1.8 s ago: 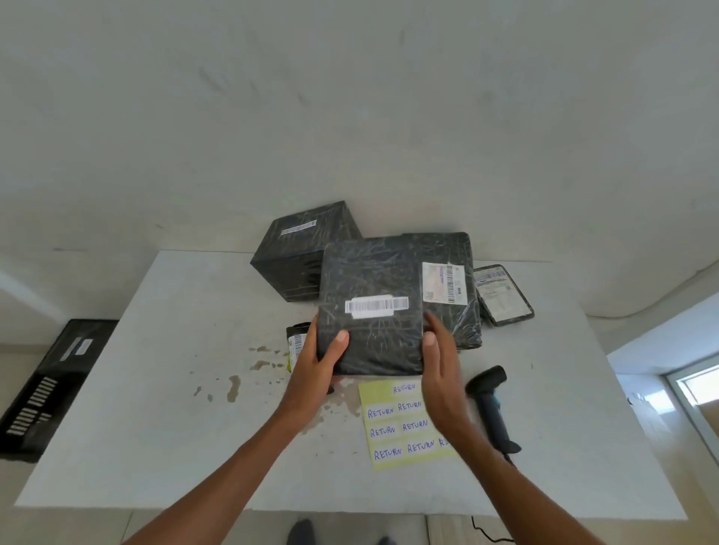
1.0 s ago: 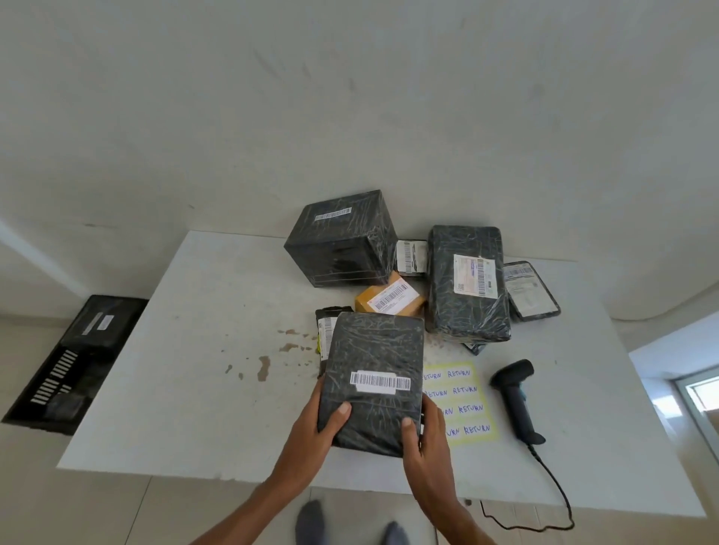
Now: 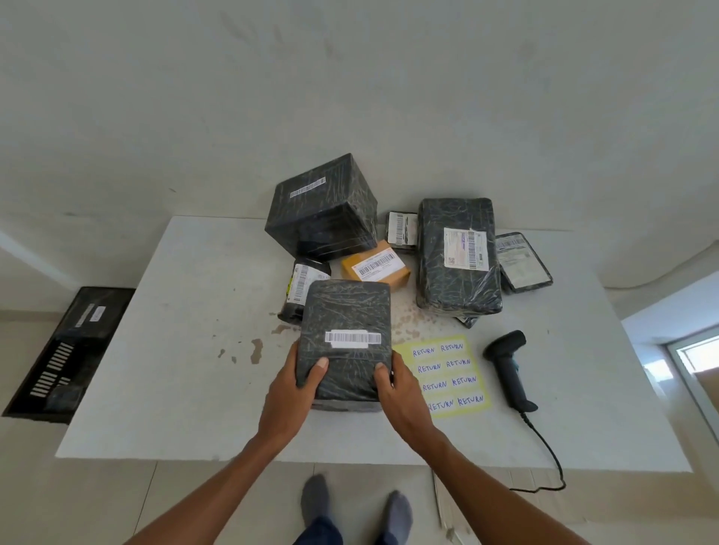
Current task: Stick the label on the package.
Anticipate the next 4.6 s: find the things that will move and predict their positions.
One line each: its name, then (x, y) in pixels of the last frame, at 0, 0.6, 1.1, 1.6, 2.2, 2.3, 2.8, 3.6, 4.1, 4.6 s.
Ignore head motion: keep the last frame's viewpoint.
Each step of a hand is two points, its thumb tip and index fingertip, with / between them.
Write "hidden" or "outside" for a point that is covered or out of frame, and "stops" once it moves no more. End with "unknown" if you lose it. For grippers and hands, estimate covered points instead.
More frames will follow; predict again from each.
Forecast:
yellow sheet of RETURN labels: (440, 379) (440, 379) (440, 379) (440, 379) (440, 379) (440, 379) (464, 385) (454, 381) (447, 381) (447, 381)
white RETURN sticker: (424, 352) (424, 352) (424, 352) (424, 352) (424, 352) (424, 352) (447, 357) (458, 354) (476, 354) (430, 312)
left hand: (327, 357)/(310, 331) (423, 396)/(443, 378) (420, 377)/(414, 346) (428, 376)/(415, 347) (424, 374)/(415, 348) (424, 373)/(418, 354) (446, 358)/(444, 358) (423, 354)/(432, 355) (439, 328)/(441, 324) (425, 309)/(425, 306)
right hand: (380, 363)/(375, 356) (422, 394)/(418, 377) (445, 406)/(446, 381) (442, 400)/(444, 374) (440, 400)/(443, 374) (440, 400)/(443, 373) (451, 361)/(448, 358) (459, 354)/(456, 359) (468, 347)/(468, 352) (443, 312)/(447, 311)

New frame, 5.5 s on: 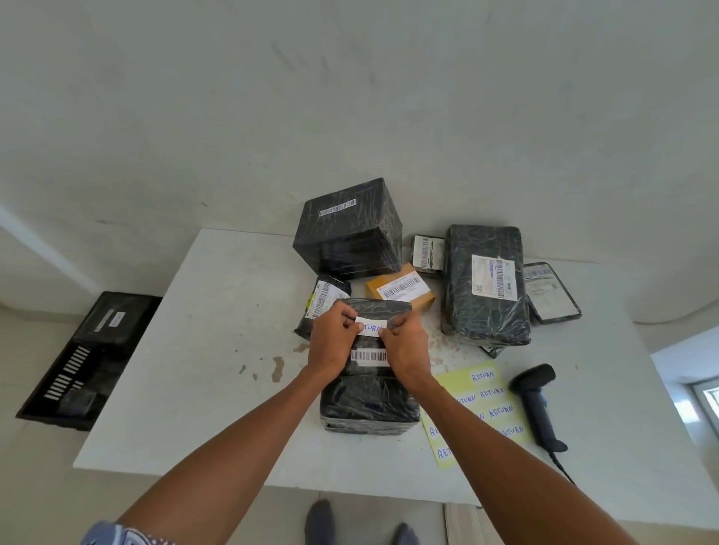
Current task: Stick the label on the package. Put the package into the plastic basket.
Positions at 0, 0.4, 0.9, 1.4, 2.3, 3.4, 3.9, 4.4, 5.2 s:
black wrapped box with barcode strip: (370, 365) (370, 365) (370, 365) (368, 362) (251, 370) outside (35, 362) (70, 383) (73, 370)
white RETURN sticker: (371, 327) (370, 328) (368, 328) (62, 356) stops
left hand: (361, 321)/(355, 315) (364, 322)/(355, 316) (354, 329)/(353, 315) (356, 341)/(346, 318) (216, 354)/(198, 334) outside (17, 366)/(14, 368) (57, 394)/(50, 399) (54, 381)/(45, 382)
right hand: (386, 330)/(395, 324) (386, 331)/(393, 323) (371, 347)/(380, 326) (380, 348)/(402, 318) (273, 345)/(296, 342) outside (56, 352)/(67, 342) (87, 368)/(85, 362) (97, 324)/(114, 323)

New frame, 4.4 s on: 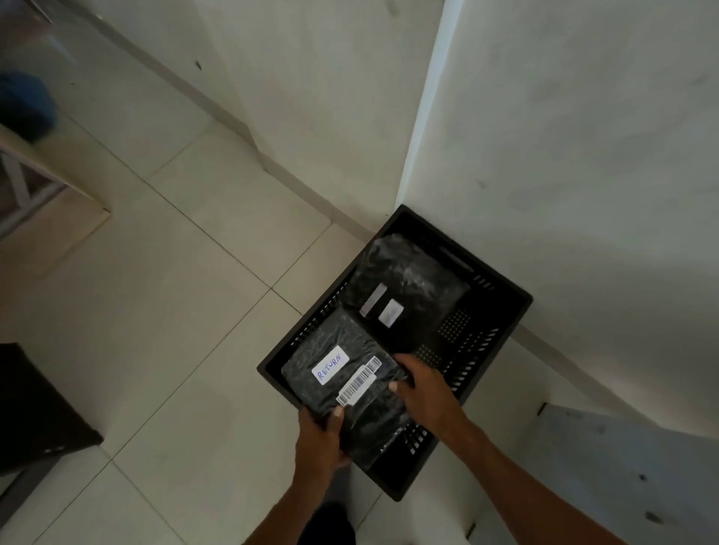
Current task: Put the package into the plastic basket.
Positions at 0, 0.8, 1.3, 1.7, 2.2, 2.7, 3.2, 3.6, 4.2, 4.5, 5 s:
black wrapped box with barcode strip: (351, 380) (366, 368) (368, 381) (360, 368) (365, 336) (366, 337) (369, 338) (368, 334) (357, 336) (358, 333) (365, 342)
black wrapped box with barcode and RETURN sticker: (402, 290) (408, 287) (411, 286) (407, 282) (417, 270) stops
left hand: (341, 409)/(320, 396) (350, 394)/(328, 373) (354, 412)/(328, 392) (351, 396)/(323, 384) (355, 360)/(338, 348) (338, 409)/(338, 370) (329, 387)/(317, 351) (322, 384)/(300, 357) (317, 375)/(313, 366) (338, 351)/(313, 327) (343, 375)/(335, 337)
right hand: (394, 387)/(388, 363) (430, 305)/(435, 298) (420, 302)/(439, 277) (418, 313)/(440, 277) (388, 348)/(416, 313) (400, 340)/(412, 314) (405, 336)/(420, 315) (406, 333)/(420, 314) (387, 347)/(410, 333) (375, 358)/(399, 325) (404, 397)/(404, 366)

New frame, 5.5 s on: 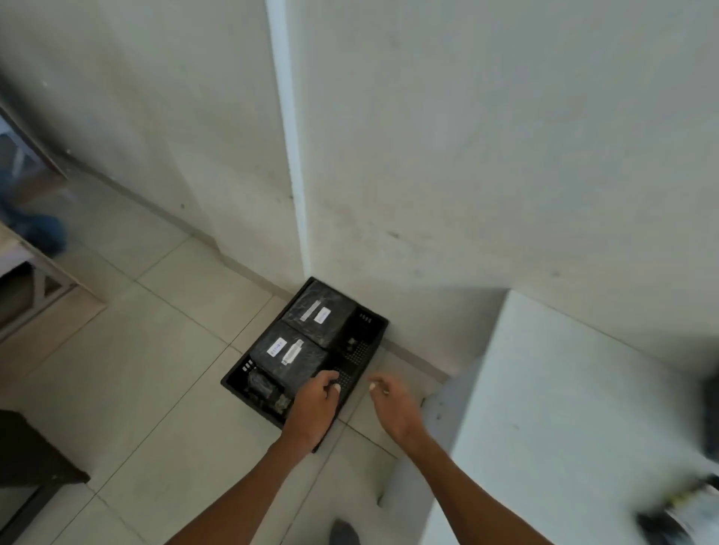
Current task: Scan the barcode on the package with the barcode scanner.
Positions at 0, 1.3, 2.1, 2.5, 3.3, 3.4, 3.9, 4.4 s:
small black roll-shaped package with white label: hidden (702, 524) outside outside outside outside outside outside
left hand: (336, 385)/(339, 375) outside outside outside outside outside outside outside
right hand: (374, 387)/(366, 379) outside outside outside outside outside outside outside

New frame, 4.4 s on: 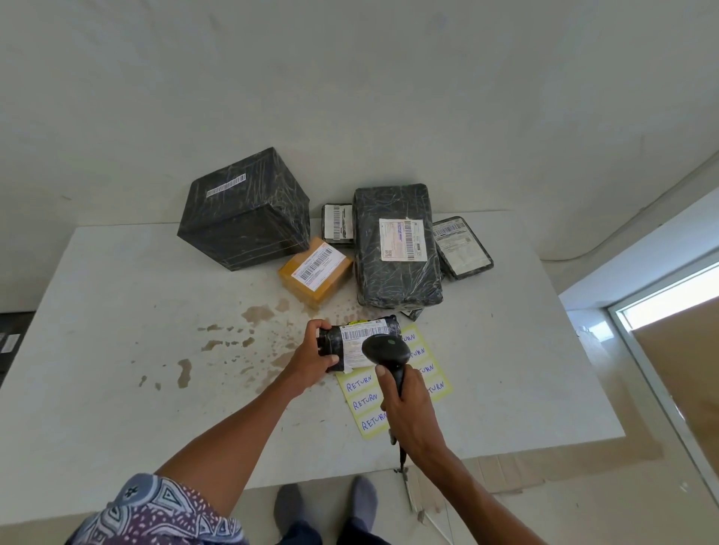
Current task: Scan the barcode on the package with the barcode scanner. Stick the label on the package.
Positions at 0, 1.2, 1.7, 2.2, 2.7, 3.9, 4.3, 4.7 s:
small black roll-shaped package with white label: (361, 343) (310, 338) stops
black handheld barcode scanner: (392, 369) (448, 336) (450, 344) stops
yellow sheet of RETURN labels: (388, 384) (388, 384) (383, 383) (377, 396) (379, 400) (373, 398) stops
white RETURN sticker: (410, 338) (410, 338) (410, 338) (410, 338) (410, 338) (392, 343) (408, 340) (371, 340)
left hand: (333, 359)/(330, 329) (275, 358)/(272, 329) (357, 361)/(359, 343) (374, 377)/(360, 350) (376, 367)/(367, 351) (359, 356)/(365, 352) (357, 353)/(363, 349) (365, 339)/(371, 337)
right hand: (378, 367)/(385, 383) (433, 357)/(462, 338) (391, 363)/(401, 343) (380, 380)/(392, 355) (381, 377)/(390, 354) (392, 355)/(394, 359) (406, 349)/(406, 353) (375, 342)/(375, 344)

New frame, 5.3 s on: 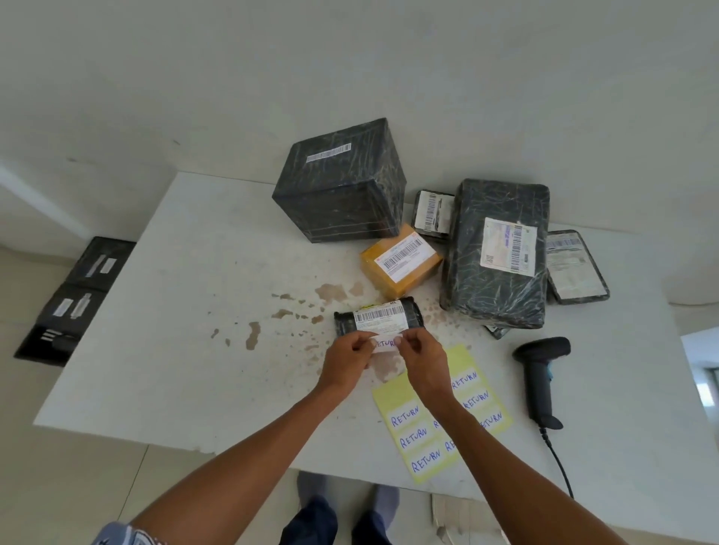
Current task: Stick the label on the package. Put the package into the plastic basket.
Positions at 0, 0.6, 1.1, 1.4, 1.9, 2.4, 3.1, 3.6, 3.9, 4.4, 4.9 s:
small black roll-shaped package with white label: (380, 324) (380, 324) (380, 324) (380, 324) (380, 324) (381, 327) (267, 344) (35, 361) outside outside (41, 349)
white RETURN sticker: (385, 343) (379, 333) (380, 334) (382, 334) (384, 333) (93, 341) stops
left hand: (371, 340)/(373, 335) (356, 337)/(363, 324) (361, 359)/(365, 334) (352, 368)/(366, 339) (353, 369)/(366, 336) (358, 331)/(346, 316) (248, 365)/(226, 340) outside outside outside (26, 352)/(20, 362)
right hand: (400, 337)/(399, 341) (394, 327)/(395, 326) (391, 328)/(394, 326) (387, 329)/(400, 322) (404, 358)/(402, 315) (400, 330)/(427, 306) (273, 336)/(288, 317) (25, 365)/(60, 354) outside outside (48, 351)/(48, 347)

